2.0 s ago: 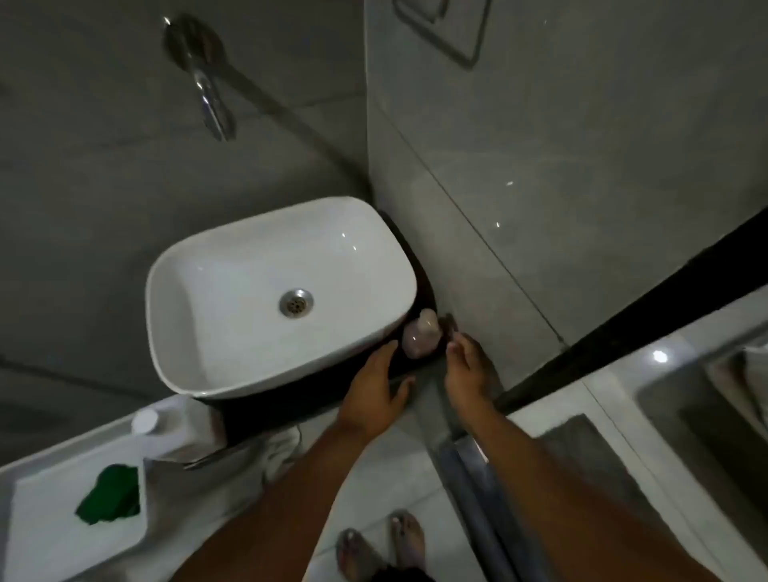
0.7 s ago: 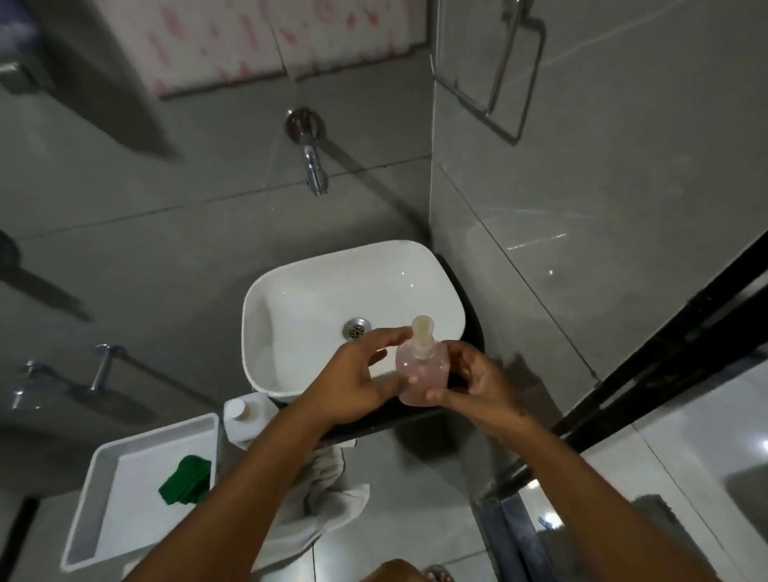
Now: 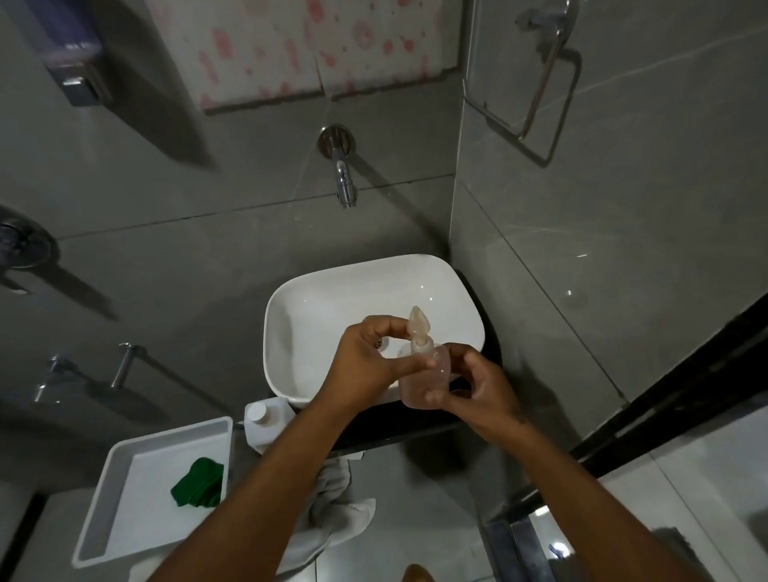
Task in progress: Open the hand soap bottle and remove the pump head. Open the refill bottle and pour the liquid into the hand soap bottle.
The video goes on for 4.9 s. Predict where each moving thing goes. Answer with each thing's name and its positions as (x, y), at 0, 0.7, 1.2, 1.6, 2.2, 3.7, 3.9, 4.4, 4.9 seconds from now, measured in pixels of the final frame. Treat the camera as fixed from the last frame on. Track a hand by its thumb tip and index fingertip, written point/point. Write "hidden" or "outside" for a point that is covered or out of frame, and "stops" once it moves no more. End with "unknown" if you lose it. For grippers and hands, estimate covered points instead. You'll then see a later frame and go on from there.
clear pink hand soap bottle: (425, 378) (420, 372) (419, 375) (423, 369) (450, 380) (466, 388) (467, 397) (475, 392) (481, 385)
soap pump head with tube: (420, 332) (414, 333) (411, 332) (379, 288) (357, 425) (371, 424) stops
left hand: (431, 357)/(426, 334) (423, 355)/(426, 327) (419, 357)/(418, 324) (398, 300)/(381, 286) (360, 413)/(360, 417) (393, 421)/(384, 428) (456, 442)/(442, 403) (472, 415)/(466, 390) (479, 411)/(470, 384)
right hand: (422, 395)/(432, 351) (421, 390)/(429, 344) (418, 393)/(426, 346) (424, 393)/(432, 345) (451, 402)/(461, 355) (471, 418)/(475, 371) (471, 424)/(476, 379) (485, 411)/(486, 378) (495, 392)/(496, 380)

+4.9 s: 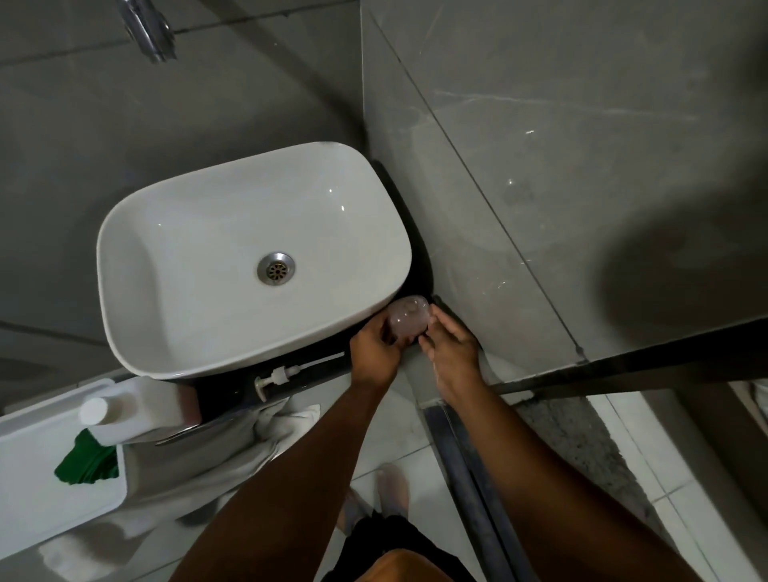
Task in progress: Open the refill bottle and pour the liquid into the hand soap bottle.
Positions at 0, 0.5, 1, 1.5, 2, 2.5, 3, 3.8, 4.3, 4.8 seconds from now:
white rectangular refill bottle: (144, 410) (144, 410) (144, 410) (138, 414) (102, 425) (63, 395) (68, 401) (86, 403) (79, 408) (30, 463)
small white screw cap: (94, 412) (94, 412) (94, 412) (93, 412) outside outside outside outside outside (196, 430)
left hand: (407, 340)/(397, 310) (411, 340)/(395, 309) (292, 447)/(270, 434) (153, 445)/(97, 391) (120, 449)/(73, 398) (78, 426)/(29, 363) (89, 425)/(34, 364) (104, 435)/(54, 373) (95, 442)/(43, 376) (62, 491)/outside
right hand: (425, 320)/(425, 307) (429, 326)/(431, 313) (326, 377)/(323, 375) (164, 405)/(166, 405) outside/(45, 396) outside outside outside outside (231, 424)/(222, 405)

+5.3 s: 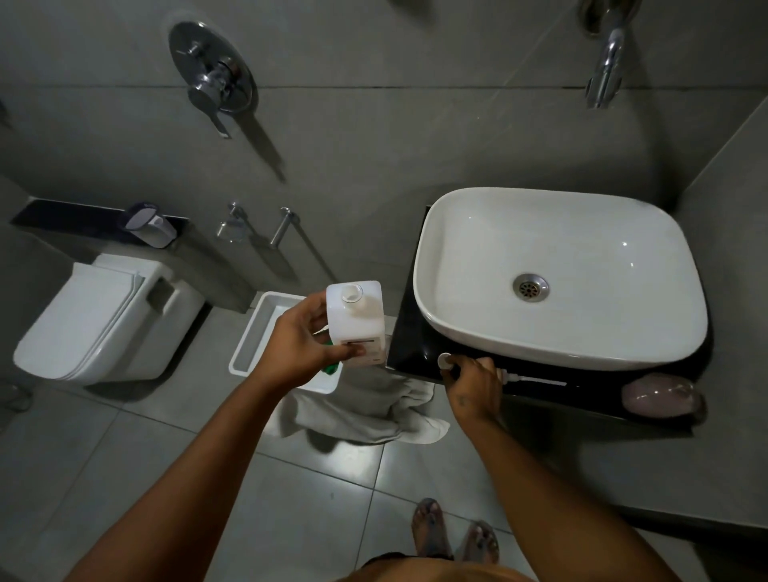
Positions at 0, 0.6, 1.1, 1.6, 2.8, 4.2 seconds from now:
clear pink hand soap bottle: (660, 396) (660, 396) (673, 397) (650, 370) (625, 352) (618, 335)
white rectangular refill bottle: (356, 323) (423, 325) (462, 327) (519, 295) (528, 265) (529, 246)
left hand: (357, 352)/(343, 300) (424, 360)/(419, 305) (465, 360)/(452, 298) (516, 339)/(519, 271) (489, 287)/(546, 224) (496, 272)/(547, 207)
right hand: (447, 373)/(448, 365) (622, 408)/(682, 419) (628, 396)/(683, 393) (596, 392)/(671, 334) (576, 375)/(629, 303) (572, 361)/(629, 293)

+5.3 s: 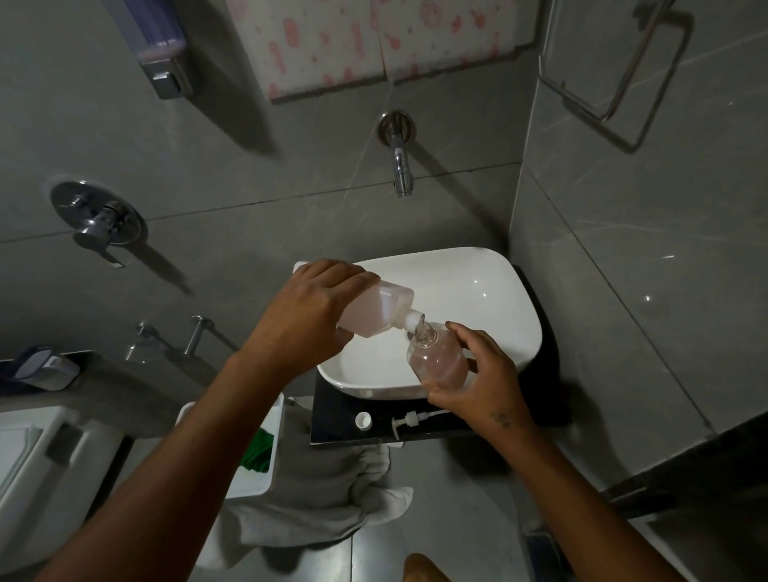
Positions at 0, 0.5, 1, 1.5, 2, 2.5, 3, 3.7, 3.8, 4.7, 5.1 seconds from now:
left hand: (347, 335)/(368, 277) (345, 330)/(366, 277) (342, 329)/(362, 274) (342, 326)/(363, 272) (341, 326)/(361, 271) (342, 326)/(361, 272) (342, 329)/(363, 273) (345, 328)/(365, 272) (345, 328)/(366, 271) (345, 331)/(365, 273) (361, 346)/(370, 288)

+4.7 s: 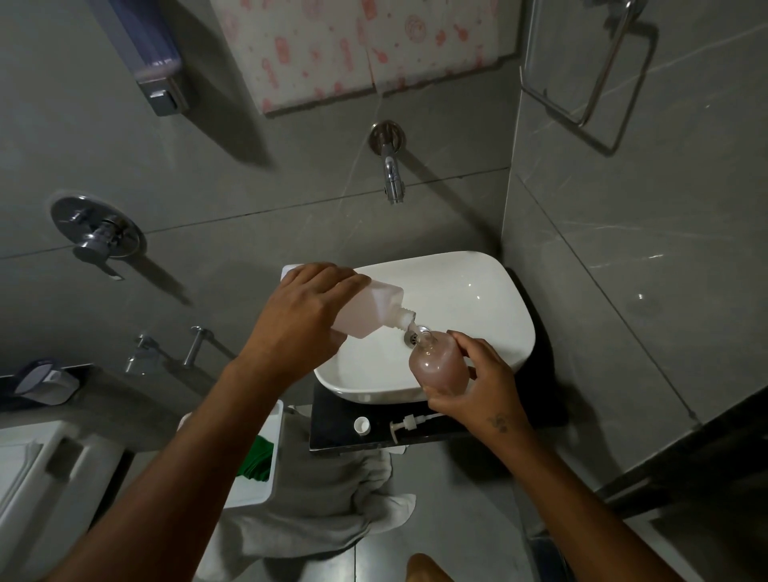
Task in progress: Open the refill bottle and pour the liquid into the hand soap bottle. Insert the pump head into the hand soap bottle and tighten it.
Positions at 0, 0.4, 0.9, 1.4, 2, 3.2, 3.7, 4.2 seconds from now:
clear pink hand soap bottle: (438, 364) (439, 361) (455, 377) (457, 386) (456, 384) (477, 391) (483, 378) (450, 371)
soap pump head with tube: (410, 422) (410, 422) (410, 422) (410, 422) (410, 422) (410, 421) (403, 408) (381, 299)
white rectangular refill bottle: (358, 306) (363, 322) (278, 413) (287, 414) (291, 413) (311, 403) stops
left hand: (340, 335)/(358, 278) (355, 349)/(363, 292) (294, 440)/(294, 386) (303, 436)/(302, 393) (311, 434)/(307, 395) (411, 431)/(408, 423) (403, 417)/(397, 407) (384, 311)/(372, 287)
right hand: (424, 395)/(445, 334) (424, 392)/(448, 332) (444, 411)/(460, 351) (450, 419)/(460, 362) (446, 415)/(464, 362) (463, 416)/(485, 365) (469, 404)/(491, 354) (435, 399)/(459, 346)

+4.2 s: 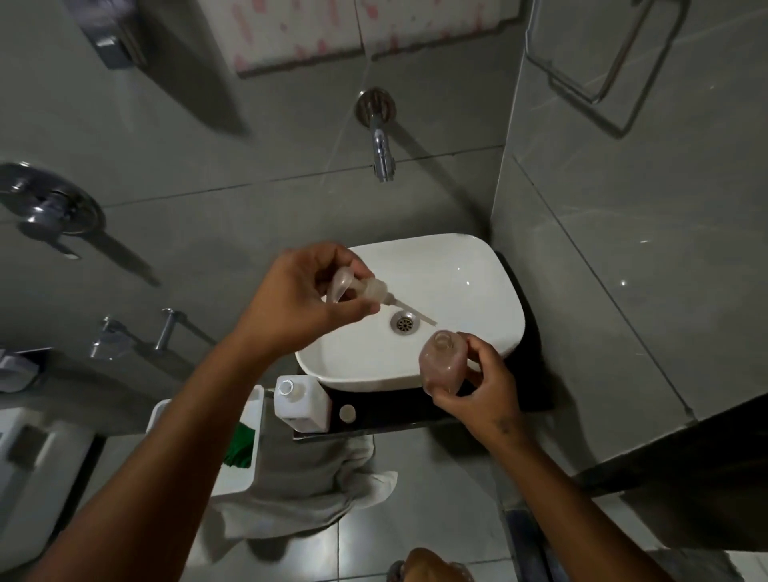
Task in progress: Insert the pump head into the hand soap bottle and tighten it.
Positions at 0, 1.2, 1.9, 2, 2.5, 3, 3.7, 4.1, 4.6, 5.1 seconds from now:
soap pump head with tube: (373, 290) (425, 331) (438, 324) (443, 324) (446, 331) (444, 318) (435, 325) (438, 318) stops
left hand: (378, 305)/(364, 278) (428, 349)/(437, 328) (456, 352)/(447, 325) (453, 347)/(446, 322) (455, 354)/(452, 325) (451, 338)/(442, 307) (443, 341)/(440, 319) (450, 340)/(443, 315) (436, 339)/(438, 312) (442, 343)/(434, 312)

